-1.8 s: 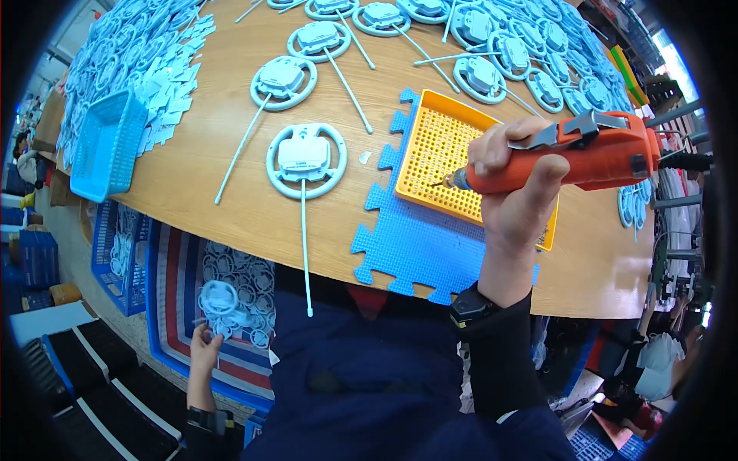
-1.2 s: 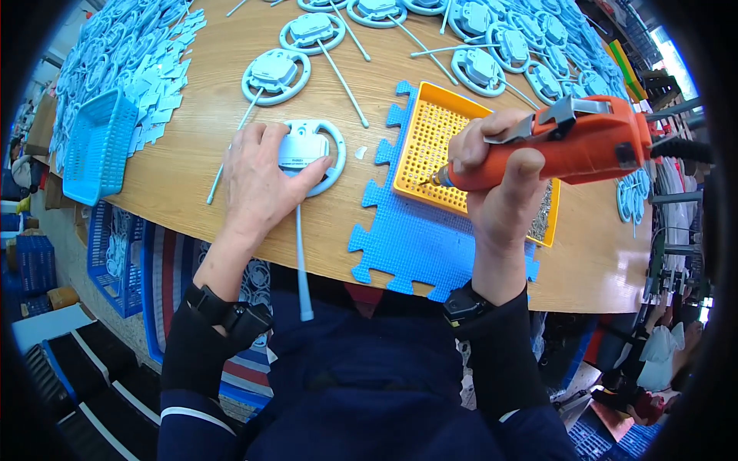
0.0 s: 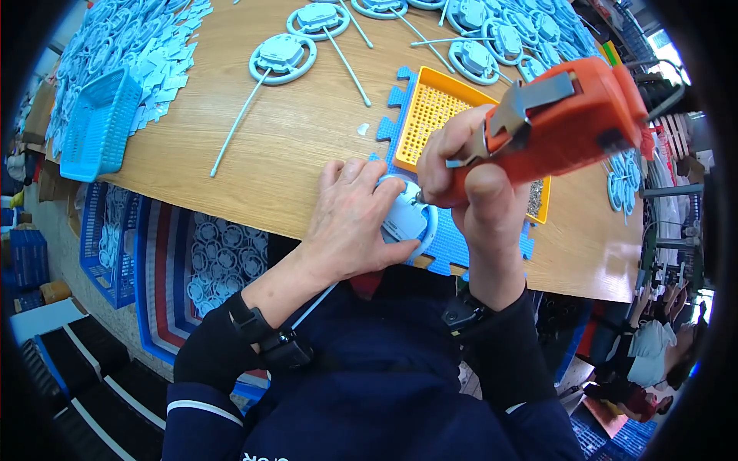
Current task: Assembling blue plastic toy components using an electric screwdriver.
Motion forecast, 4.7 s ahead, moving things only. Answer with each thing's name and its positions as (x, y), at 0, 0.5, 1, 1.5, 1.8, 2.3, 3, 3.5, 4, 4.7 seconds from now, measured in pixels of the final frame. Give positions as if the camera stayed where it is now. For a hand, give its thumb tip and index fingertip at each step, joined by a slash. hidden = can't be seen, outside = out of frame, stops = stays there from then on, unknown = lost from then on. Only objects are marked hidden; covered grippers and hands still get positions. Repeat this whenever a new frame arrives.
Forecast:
orange electric screwdriver: (540, 133) (567, 132) (554, 118) (563, 119) (585, 186) (561, 170) (585, 128) (579, 126) (559, 122) (589, 198)
blue toy steering wheel with rod: (283, 58) (283, 58) (283, 67) (399, 215) (405, 215) (404, 215) (244, 165) stops
blue toy steering wheel with rod: (317, 20) (317, 20) (317, 20) (317, 20) (317, 20) (317, 20) (332, 3) (281, 88) stops
blue toy steering wheel with rod: outside outside outside outside outside outside outside (338, 18) (344, 55) (396, 217)
left hand: (409, 241)/(402, 190) (268, 203)/(251, 143) (291, 76)/(259, 54) (395, 246)/(391, 185) (399, 243)/(398, 185) (402, 243)/(400, 184) (353, 42)/outside (342, 50)/(350, 9) (355, 62)/(345, 27) (399, 247)/(404, 194)
right hand: (504, 179)/(463, 136) (579, 142)/(522, 105) (564, 128)/(511, 103) (583, 127)/(525, 98) (621, 224)/(536, 149) (533, 204)/(483, 156) (593, 150)/(543, 112) (597, 161)/(536, 111) (552, 147)/(505, 110) (617, 268)/(532, 168)

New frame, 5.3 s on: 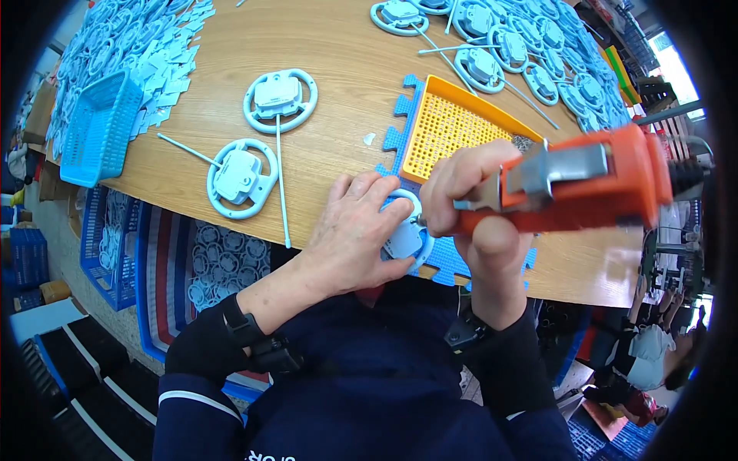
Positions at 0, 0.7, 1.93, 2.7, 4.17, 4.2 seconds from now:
orange electric screwdriver: (556, 188) (551, 122) (539, 180) (633, 263) (625, 185) (625, 185)
blue toy steering wheel with rod: (242, 177) (242, 177) (242, 177) (186, 231) hidden hidden
blue toy steering wheel with rod: (280, 99) (280, 99) (393, 228) (230, 230) hidden hidden
left hand: (404, 255)/(405, 209) (255, 178)/(247, 119) (408, 249)/(406, 195) (241, 241)/(231, 193) (320, 1)/outside outside
right hand: (488, 238)/(458, 179) (551, 144)/(495, 113) (513, 224)/(457, 161) (603, 243)/(606, 237) (515, 10)/(533, 3) (519, 13)/(537, 8)

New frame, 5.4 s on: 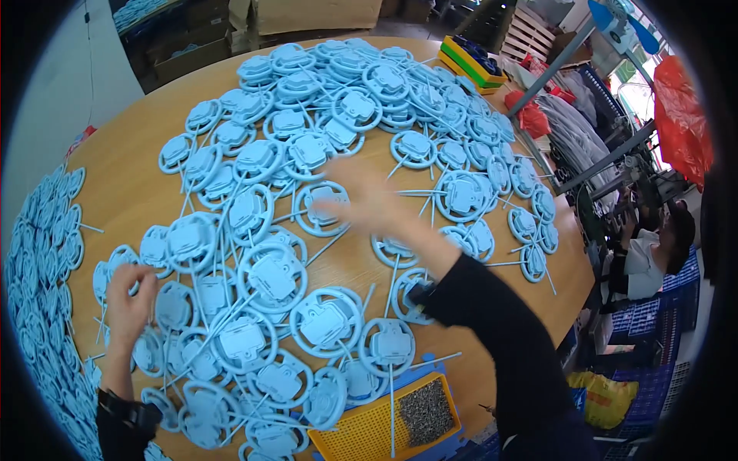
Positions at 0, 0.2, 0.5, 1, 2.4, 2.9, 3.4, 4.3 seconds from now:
pile of blue toy steering wheels: (317, 156) (338, 149) (340, 139) (341, 198) (238, 201) stops
blue toy steering wheel with rod: hidden hidden hidden hidden (411, 458) (411, 458) (413, 369) (382, 446)
left hand: (158, 280)/(157, 267) (230, 168)/(223, 141) (280, 107)/(261, 82) (303, 199)/(312, 157) outside outside outside outside
right hand: (330, 205)/(341, 169) (474, 157)/(490, 140) (490, 162)/(507, 144) (402, 201)/(428, 165) unknown

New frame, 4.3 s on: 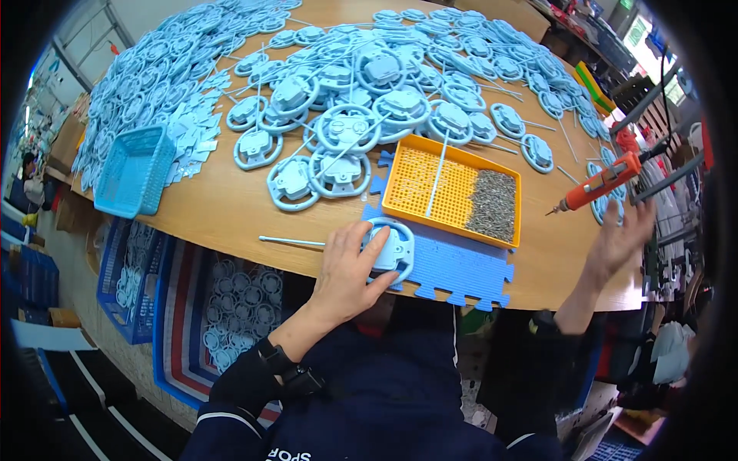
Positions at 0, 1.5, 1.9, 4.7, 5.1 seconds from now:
orange electric screwdriver: (600, 183) (543, 198) (579, 205) (630, 222) (630, 222)
left hand: (390, 274)/(386, 232) (267, 245)/(262, 234) (294, 217)/(289, 199) unknown
right hand: (617, 203)/(640, 199) (522, 229)/(516, 216) (555, 238)/(581, 213) unknown

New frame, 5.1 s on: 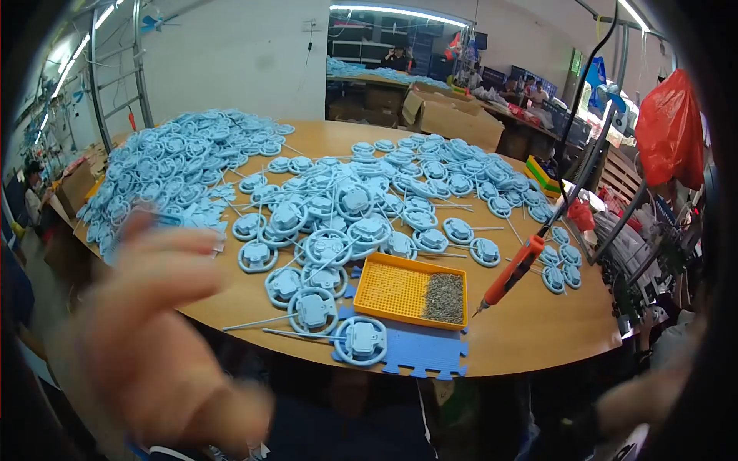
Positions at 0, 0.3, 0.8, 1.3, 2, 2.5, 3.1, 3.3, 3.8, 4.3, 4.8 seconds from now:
orange electric screwdriver: (512, 272) (503, 272) (499, 241) (484, 237) (467, 231) (451, 220) (441, 221) (442, 222) (442, 225) (414, 262) (417, 276)
blue toy steering wheel with rod: (361, 340) (358, 340) (371, 339) (371, 339) (371, 339) (371, 339) (369, 342) (374, 344) stops
blue toy steering wheel with rod: hidden hidden hidden hidden (347, 295) (329, 279) (314, 263) stops
left hand: (291, 364)/(218, 273) (355, 361)/(348, 325) (358, 293)/(345, 261) (306, 238)/(306, 230) (316, 314)/(316, 305) (328, 308)/(322, 272) (375, 363)/(366, 329) (382, 364)/(368, 329) (386, 361)/(369, 331) stops

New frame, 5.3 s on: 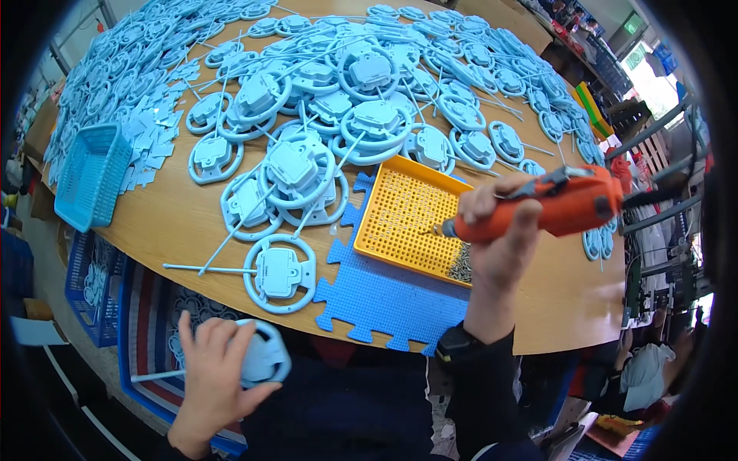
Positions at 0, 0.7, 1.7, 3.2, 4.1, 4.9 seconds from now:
orange electric screwdriver: (539, 207) (523, 196) (514, 282) (507, 199) (492, 293) (512, 195)
blue toy steering wheel with rod: (279, 273) (327, 297) (378, 300) hidden hidden hidden
blue toy steering wheel with rod: (296, 167) (296, 167) (296, 167) (310, 217) (361, 303) hidden
left hand: (280, 383)/(258, 330) (324, 329)/(312, 277) (390, 322)/(378, 277) (321, 246)/(302, 188) (375, 327)/(372, 277) (256, 234)/(250, 184)
right hand: (543, 214)/(504, 188) (511, 196)/(489, 182) (475, 317)/(462, 270) (491, 193)/(470, 185) (450, 325)/(432, 271) (495, 185)/(480, 177)

